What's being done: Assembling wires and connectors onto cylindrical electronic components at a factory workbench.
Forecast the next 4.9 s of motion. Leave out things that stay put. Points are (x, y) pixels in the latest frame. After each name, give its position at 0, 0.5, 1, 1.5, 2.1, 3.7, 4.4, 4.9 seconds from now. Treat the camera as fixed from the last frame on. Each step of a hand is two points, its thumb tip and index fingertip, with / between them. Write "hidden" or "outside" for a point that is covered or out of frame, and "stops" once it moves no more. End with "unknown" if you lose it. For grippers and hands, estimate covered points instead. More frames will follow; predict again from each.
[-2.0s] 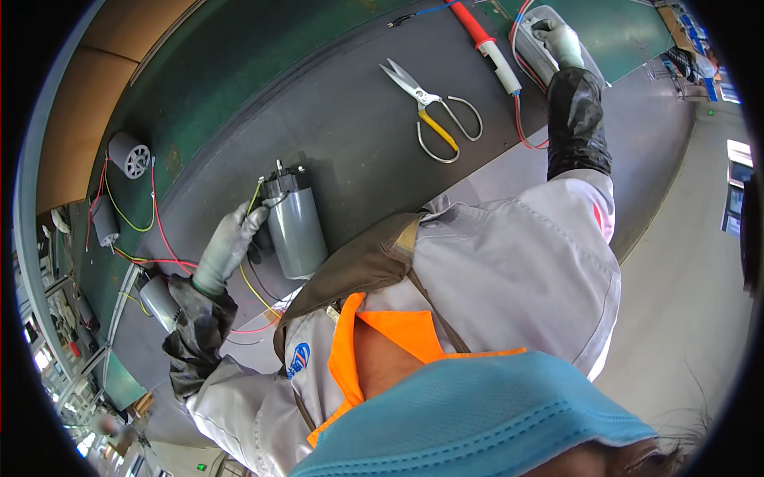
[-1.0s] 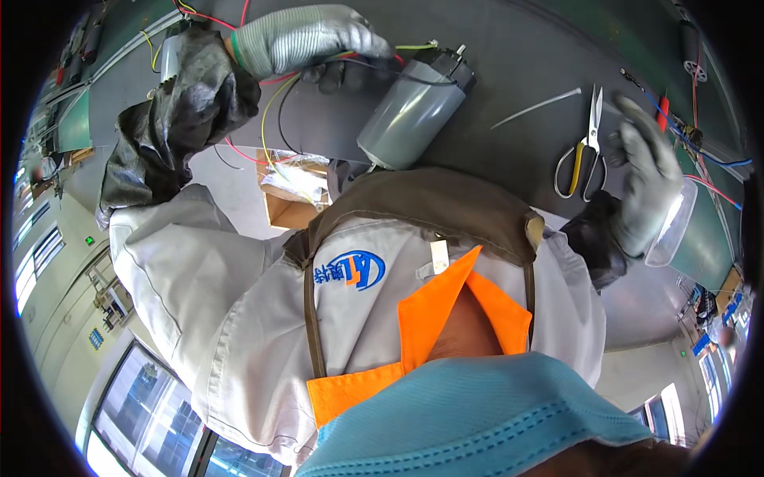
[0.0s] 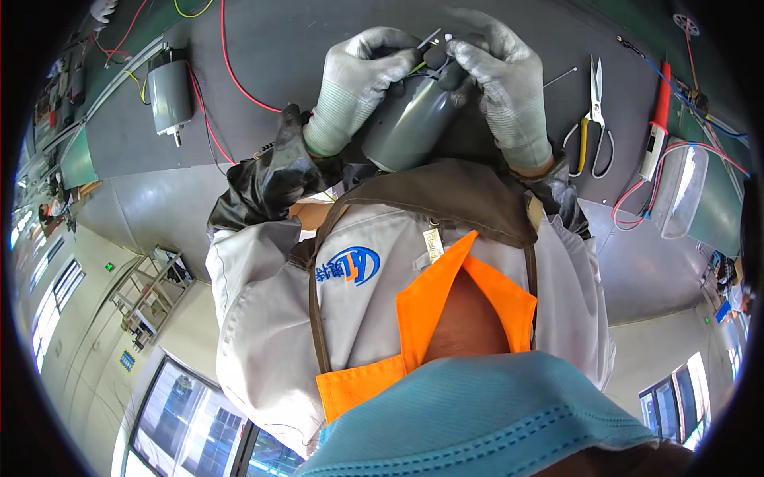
gray cylindrical motor with wires: (412, 117) (429, 129) (445, 130) (447, 135) (451, 141) (453, 141) outside outside
blue cable with clip: (654, 68) (654, 68) (654, 68) (654, 68) (654, 68) (654, 68) (654, 68) (507, 133)
white cable tie: (430, 42) (468, 56) (479, 66) (498, 50) (485, 82) hidden hidden hidden
left hand: (414, 54)/(416, 46) (450, 61)/(453, 51) (442, 68)/(444, 44) (460, 87)/(465, 76) (448, 113)/(463, 91) (405, 160)/(401, 91) (339, 8)/outside (398, 133)/(410, 131)
right hand: (452, 43)/(445, 20) (476, 60)/(455, 47) (506, 61)/(506, 57) (528, 39)/(516, 31) (515, 28)/(503, 24) (466, 152)/(475, 142) (662, 99)/(669, 90) (452, 131)/(445, 117)

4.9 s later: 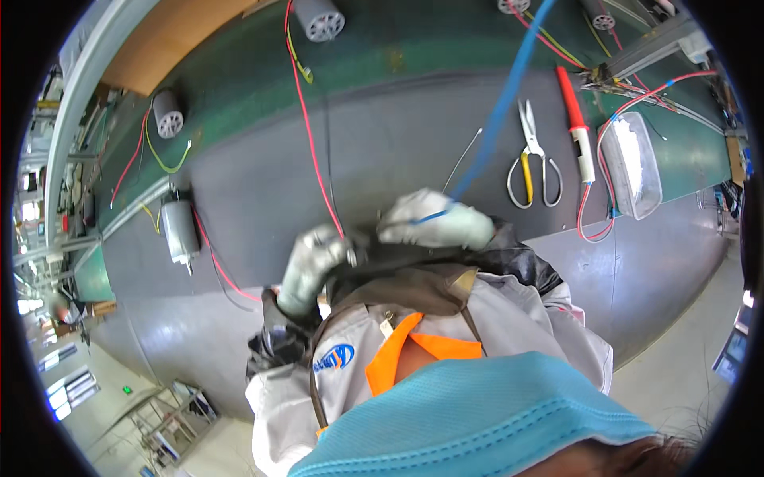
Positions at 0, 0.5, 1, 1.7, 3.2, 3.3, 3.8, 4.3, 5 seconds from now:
gray cylindrical motor with wires: (513, 4) (513, 4) (513, 4) (513, 4) (513, 4) (513, 4) (458, 48) (382, 124) (323, 210)
blue cable with clip: (439, 213) (506, 190) (460, 198) (440, 192) (491, 198) (545, 92) (613, 82) stops
left hand: (348, 240)/(362, 239) (367, 110)/(387, 105) (369, 122)/(390, 116) (343, 177)/(365, 163) (282, 159)/(282, 164) (167, 165)/(160, 169) (340, 171)/(340, 141) (354, 101)/(340, 71) (287, 163)/(298, 197)
right hand: (393, 229)/(387, 220) (452, 153)/(447, 100) (421, 160)/(423, 105) (576, 141)/(582, 123) (474, 187)/(458, 174) (516, 131)/(513, 121) (449, 4)/outside (413, 146)/(406, 113) (269, 342)/(271, 333)

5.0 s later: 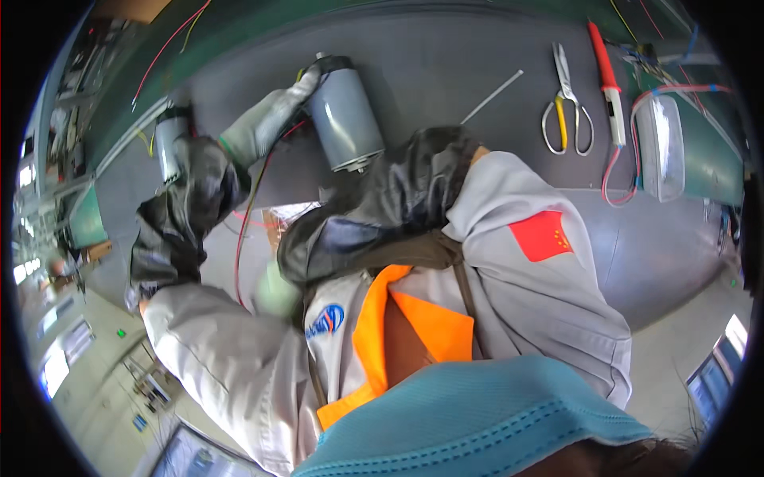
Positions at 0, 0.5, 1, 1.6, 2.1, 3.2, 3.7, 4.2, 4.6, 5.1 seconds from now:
gray cylindrical motor with wires: (344, 117) (373, 123) (402, 130) (376, 137) (386, 133) (412, 136) (408, 152) (417, 151) (411, 147) (411, 147)
scissors with one yellow handle: (565, 95) (565, 95) (565, 95) (565, 95) (565, 95) (565, 95) (565, 95) (565, 95) (555, 149) (501, 127)
white cable tie: (492, 97) (492, 97) (470, 109) (368, 113) (393, 77) (439, 71) (442, 101) (482, 65) (468, 55) (456, 76)
left hand: (309, 62)/(315, 103) (340, 80)/(335, 95) (367, 115)/(350, 121) (351, 89)/(360, 99) (381, 90)/(381, 84) (399, 95)/(396, 77) (398, 119)/(411, 104) (420, 116)/(418, 94) (457, 72)/(454, 68) (485, 55)/(467, 31)
right hand: (270, 267)/(272, 257) (522, 72)/(505, 49) (509, 92)/(501, 84) (406, 121)/(402, 107) (414, 69)/(401, 49) (457, 53)/(455, 56) (457, 88)/(444, 95) (517, 69)/(524, 51) (550, 188)/(566, 158) (489, 153)/(501, 108)

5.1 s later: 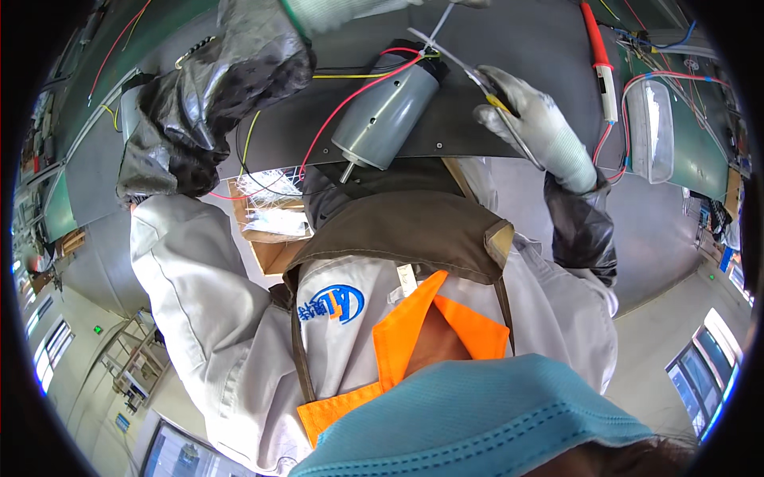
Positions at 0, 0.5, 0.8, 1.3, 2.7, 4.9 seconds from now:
gray cylindrical motor with wires: (388, 110) (388, 110) (401, 64) outside stops
scissors with one yellow handle: (487, 88) (534, 57) (574, 69) stops
blue cable with clip: (663, 44) (663, 44) (663, 44) (663, 44) (486, 77) (648, 27)
left hand: (474, 3)/outside (304, 151)/(324, 82) (401, 107)/(383, 52) outside outside (136, 45)/(133, 50)
right hand: (474, 115)/(487, 70) (515, 85)/(525, 60) (411, 85)/(411, 82) (573, 59)/(582, 47) (429, 43)/outside outside

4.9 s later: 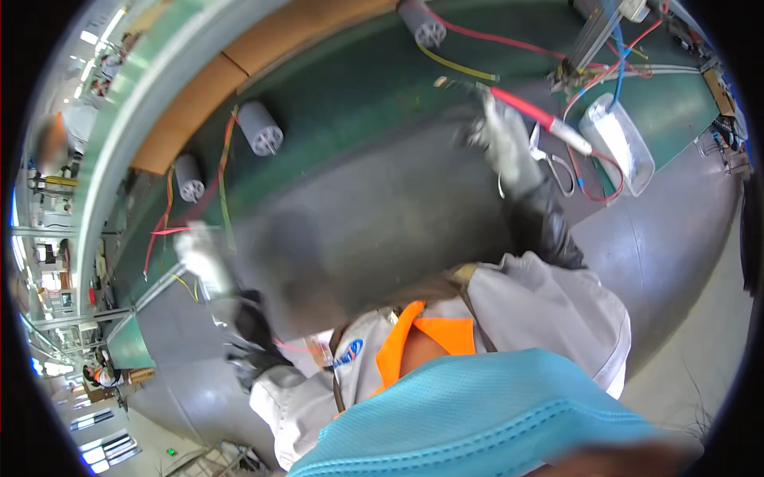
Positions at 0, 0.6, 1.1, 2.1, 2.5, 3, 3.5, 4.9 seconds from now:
gray cylindrical motor with wires: (421, 20) (431, 39) (365, 249) (365, 266) (378, 271) (391, 268) (373, 271) (394, 276)
white cable tie: hidden hidden hidden hidden hidden (615, 117) (415, 241) (393, 215)
left hand: (201, 237)/(199, 240) (323, 171)/(312, 151) (345, 223)/(336, 198) (335, 231)/(335, 240) (348, 245)/(345, 253) (363, 243)/(360, 260) (340, 245)/(337, 271) (386, 227)/(386, 216)
right hand: (470, 120)/(450, 121) (435, 53)/(439, 35) (407, 246)/(369, 227) (612, 123)/(607, 116) (599, 117)/(600, 113) (625, 114)/(624, 107) (447, 197)/(434, 191) (395, 219)/(386, 215)

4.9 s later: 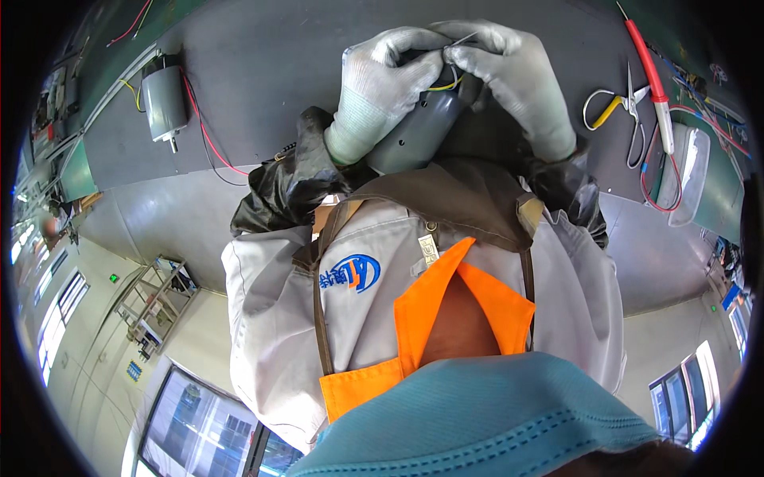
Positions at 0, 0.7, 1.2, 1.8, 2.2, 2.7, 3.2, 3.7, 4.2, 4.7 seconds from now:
gray cylindrical motor with wires: (418, 125) (433, 123) (410, 120) (427, 138) (414, 135) (412, 133) (418, 142) (393, 127) (414, 136) (415, 140)
white cable tie: (456, 45) (460, 35) (553, 109) (524, 160) (524, 160) (524, 160) hidden hidden hidden hidden
white cable tie: hidden hidden hidden hidden hidden hidden (472, 115) (415, 81) (449, 61) (460, 67)
left hand: (436, 55)/(441, 41) (438, 69)/(438, 55) (388, 73)/(397, 67) (436, 106)/(446, 85) (421, 106)/(413, 98) (414, 102)/(408, 80) (420, 116)/(403, 101) (400, 58)/(392, 53) (425, 74)/(426, 63) (438, 75)/(443, 63)
right hand: (455, 52)/(441, 40) (475, 18)/(477, 20) (570, 75)/(556, 79) (600, 162)/(596, 146) (710, 182)/(706, 177) (688, 136)/(690, 135) (479, 119)/(467, 97) (438, 130)/(424, 112) (479, 75)/(470, 45) (471, 64)/(457, 36)

